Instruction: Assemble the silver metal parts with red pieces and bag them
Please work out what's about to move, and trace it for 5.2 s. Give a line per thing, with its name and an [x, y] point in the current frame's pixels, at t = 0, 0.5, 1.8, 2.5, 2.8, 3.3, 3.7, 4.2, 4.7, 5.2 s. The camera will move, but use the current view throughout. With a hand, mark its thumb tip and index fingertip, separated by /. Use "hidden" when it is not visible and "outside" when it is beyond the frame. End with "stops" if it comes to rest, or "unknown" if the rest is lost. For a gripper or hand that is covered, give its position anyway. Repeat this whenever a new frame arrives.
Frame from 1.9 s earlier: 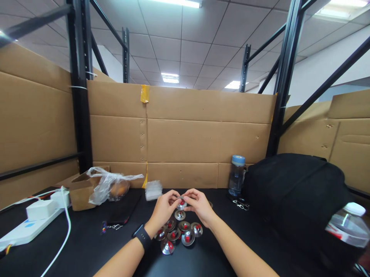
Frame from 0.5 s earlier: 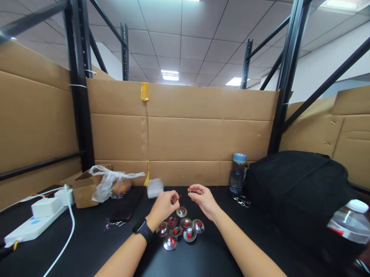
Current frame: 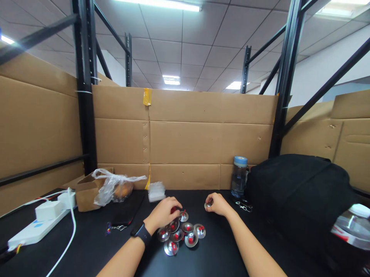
silver metal disc: [183, 216] [185, 217] [189, 199] [210, 207] [208, 205] hidden hidden hidden hidden hidden
silver metal disc: [173, 225] [173, 225] [173, 225] [173, 225] [178, 218] [185, 206] [185, 202] [205, 199] [209, 207] hidden
silver metal disc: [191, 239] [191, 239] [191, 239] [191, 239] [191, 239] [191, 239] [191, 239] [191, 239] [191, 239] [191, 228]
left hand: [178, 211]/[183, 209] [184, 216]/[188, 220] [180, 204]/[181, 204] [176, 215]/[177, 215] [177, 231]/[181, 225] [182, 202]/[182, 200] [185, 206]/[184, 198] [168, 204]/[171, 201] [191, 229]/[196, 223] [201, 242]/[201, 237]
right hand: [208, 209]/[206, 205] [204, 206]/[202, 201] [189, 205]/[189, 193] [211, 215]/[210, 206] [208, 213]/[206, 204] [181, 221]/[181, 200] [182, 213]/[181, 199] [203, 207]/[201, 196] [207, 214]/[205, 201] [203, 206]/[201, 196]

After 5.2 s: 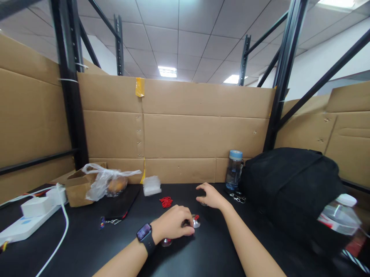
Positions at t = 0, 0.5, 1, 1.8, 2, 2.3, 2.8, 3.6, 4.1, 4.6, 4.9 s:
silver metal disc: [185, 220] [185, 210] [181, 194] [204, 199] [203, 199] hidden hidden hidden hidden hidden hidden
silver metal disc: [195, 222] [195, 222] [195, 222] [195, 222] [195, 222] [194, 220] [181, 195] [203, 200] hidden hidden hidden
silver metal disc: [179, 220] [179, 220] [179, 220] [179, 220] [179, 220] [179, 220] [179, 220] [179, 220] [179, 219] [178, 197] [196, 190]
left hand: [195, 233]/[195, 228] [191, 215]/[189, 207] [181, 191]/[183, 193] [164, 201]/[166, 202] [165, 199]/[166, 201] [166, 196]/[167, 197] [182, 196]/[184, 197] [168, 200]/[170, 199] [179, 220]/[181, 221] [178, 197]/[176, 198] [167, 196]/[169, 194]
right hand: [198, 199]/[196, 189] [193, 196]/[191, 190] [179, 203]/[180, 188] [204, 205]/[203, 197] [205, 207]/[202, 197] [199, 224]/[194, 215] [183, 195]/[184, 195] [203, 203]/[202, 195] [193, 202]/[191, 196] [177, 207]/[177, 192] [197, 197]/[194, 187]

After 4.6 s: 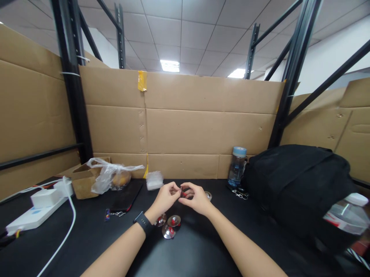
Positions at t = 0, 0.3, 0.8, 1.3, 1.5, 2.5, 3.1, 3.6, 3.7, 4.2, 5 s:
silver metal disc: [183, 192] [200, 185] [207, 194] hidden hidden hidden hidden hidden hidden hidden hidden
silver metal disc: [174, 222] [174, 222] [175, 222] [176, 222] [177, 212] [207, 194] hidden hidden hidden hidden hidden
silver metal disc: [168, 232] [168, 232] [168, 232] [168, 232] [168, 232] [168, 232] [169, 227] [180, 203] [181, 200] [187, 195] [185, 193]
left hand: [181, 192]/[179, 193] [170, 191]/[172, 189] [177, 219]/[179, 217] [173, 221]/[180, 219] [177, 211]/[182, 208] [171, 198]/[173, 198] [174, 227]/[178, 219] [184, 200]/[185, 196] [184, 199]/[184, 196] [174, 186]/[176, 186] [184, 190]/[184, 190]
right hand: [180, 202]/[180, 188] [200, 193]/[196, 183] [207, 201]/[204, 193] [198, 195]/[195, 187] [189, 203]/[186, 191] [207, 201]/[207, 194] [199, 196]/[198, 188] [181, 213]/[179, 200] [181, 212]/[178, 196] [186, 197]/[184, 193] [183, 195]/[183, 192]

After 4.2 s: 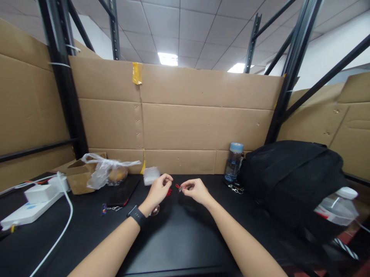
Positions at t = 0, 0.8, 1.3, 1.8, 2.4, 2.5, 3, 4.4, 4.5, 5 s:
silver metal disc: [183, 189] [181, 188] [180, 187] [180, 186] [195, 184] [201, 187] hidden hidden hidden hidden
silver metal disc: [154, 210] [154, 210] [154, 210] [154, 210] [154, 210] [154, 210] [152, 210] [178, 188] [178, 188] [201, 184]
left hand: [171, 181]/[173, 180] [180, 184]/[180, 185] [178, 187]/[183, 183] [178, 185]/[179, 185] [167, 189]/[170, 187] [166, 190]/[168, 189] [153, 213]/[157, 204] [178, 189]/[178, 188] [178, 191]/[178, 189] [164, 189]/[167, 190]
right hand: [182, 191]/[180, 188] [179, 189]/[180, 186] [180, 186]/[182, 185] [177, 191]/[179, 181] [191, 191]/[191, 182] [200, 193]/[199, 184] [199, 193]/[198, 183] [177, 199]/[177, 184] [176, 200]/[176, 185] [201, 191]/[201, 183]

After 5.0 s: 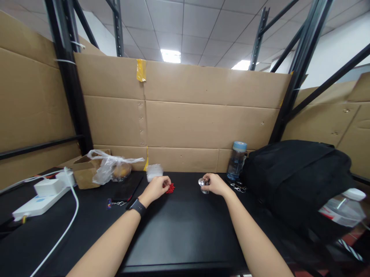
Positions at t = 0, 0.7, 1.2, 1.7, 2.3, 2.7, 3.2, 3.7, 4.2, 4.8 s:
left hand: [167, 186]/[170, 186] [171, 195]/[171, 180] [171, 194]/[172, 181] [163, 201]/[159, 189] [162, 207]/[159, 194] [163, 198]/[162, 185] [171, 189]/[170, 187] [169, 183]/[173, 181] [174, 180]/[175, 181] [177, 180]/[178, 182]
right hand: [204, 189]/[203, 181] [207, 196]/[204, 181] [203, 192]/[201, 182] [207, 196]/[209, 184] [207, 210]/[210, 197] [205, 199]/[210, 186] [206, 180]/[204, 177] [203, 190]/[201, 181] stops

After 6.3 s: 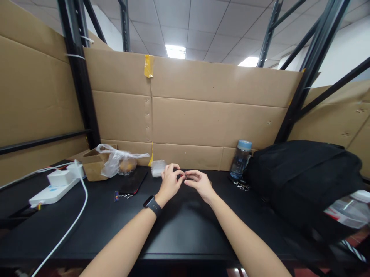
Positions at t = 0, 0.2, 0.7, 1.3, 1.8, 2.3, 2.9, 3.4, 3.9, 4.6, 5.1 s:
silver metal disc: hidden hidden hidden hidden hidden hidden [207, 183] [208, 181] [191, 174] [186, 176] [186, 177]
silver metal disc: [186, 176] [185, 177] [185, 176] [187, 177] [187, 182] [191, 205] stops
red plastic peg: [184, 176] [184, 177] [184, 176] [188, 177] [190, 182] [191, 202] stops
left hand: [183, 176]/[185, 176] [183, 176]/[184, 177] [183, 177]/[184, 177] [185, 177]/[186, 178] [190, 187]/[189, 184] [173, 183]/[173, 182] [175, 179]/[176, 180] [180, 180]/[180, 179] [184, 175]/[185, 176] [185, 175]/[186, 177] [185, 177]/[187, 179]
right hand: [186, 183]/[187, 174] [186, 183]/[187, 174] [185, 182]/[187, 174] [188, 178]/[188, 180] [190, 179]/[190, 181] [191, 199]/[191, 198] [208, 188]/[207, 182] [207, 183]/[206, 177] [190, 180]/[191, 171] [187, 182]/[188, 173] [187, 183]/[189, 175]

